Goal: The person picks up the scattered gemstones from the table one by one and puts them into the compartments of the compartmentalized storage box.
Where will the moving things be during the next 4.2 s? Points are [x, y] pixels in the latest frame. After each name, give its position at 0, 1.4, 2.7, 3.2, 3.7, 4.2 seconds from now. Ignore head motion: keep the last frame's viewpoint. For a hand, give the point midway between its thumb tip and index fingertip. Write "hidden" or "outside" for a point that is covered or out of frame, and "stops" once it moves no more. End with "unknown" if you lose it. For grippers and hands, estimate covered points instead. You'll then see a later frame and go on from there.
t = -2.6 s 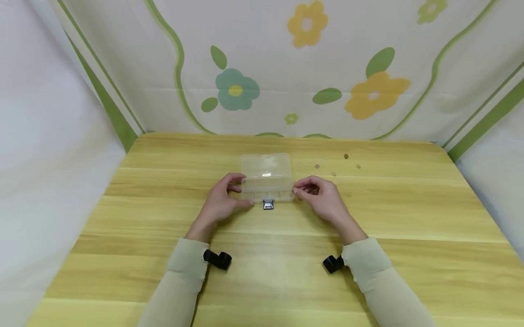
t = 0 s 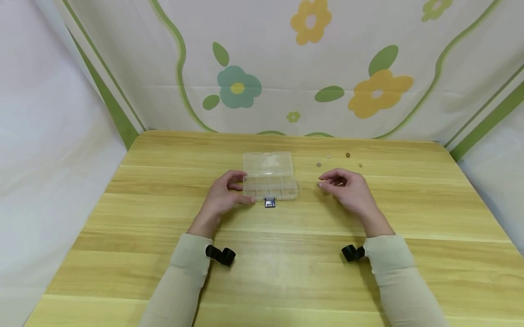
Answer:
right hand: [321, 182] [356, 191] [354, 195] [353, 194] [353, 195] [350, 189]

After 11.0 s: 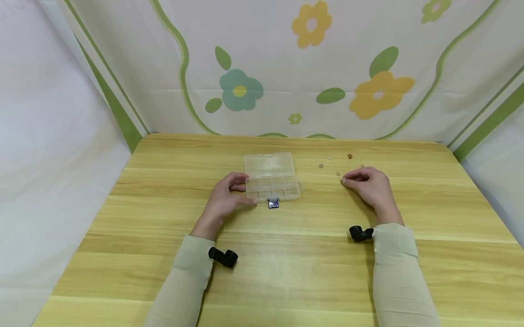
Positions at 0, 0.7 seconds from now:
small pale clear gemstone: [341, 182] [332, 176]
right hand: [345, 179] [334, 174]

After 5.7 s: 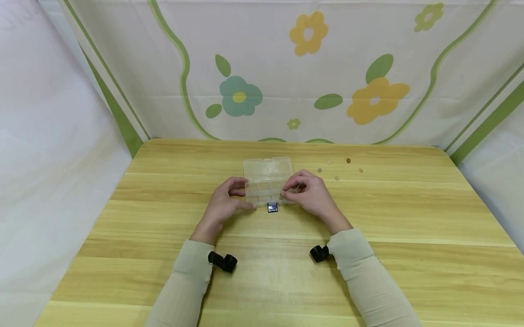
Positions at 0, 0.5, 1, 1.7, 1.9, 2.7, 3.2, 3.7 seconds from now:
right hand: [283, 194] [302, 180] [341, 175] [340, 177] [339, 177] [339, 179] [337, 178] [332, 177]

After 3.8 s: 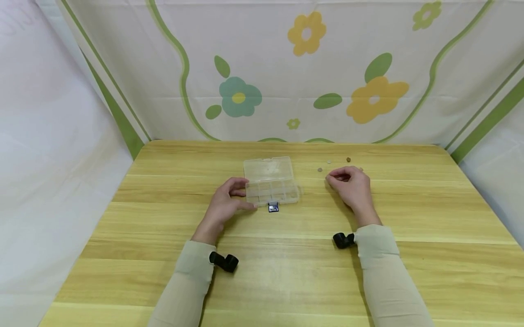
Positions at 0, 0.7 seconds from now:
small gray-green gemstone: [327, 177] [309, 179]
right hand: [331, 176] [313, 179]

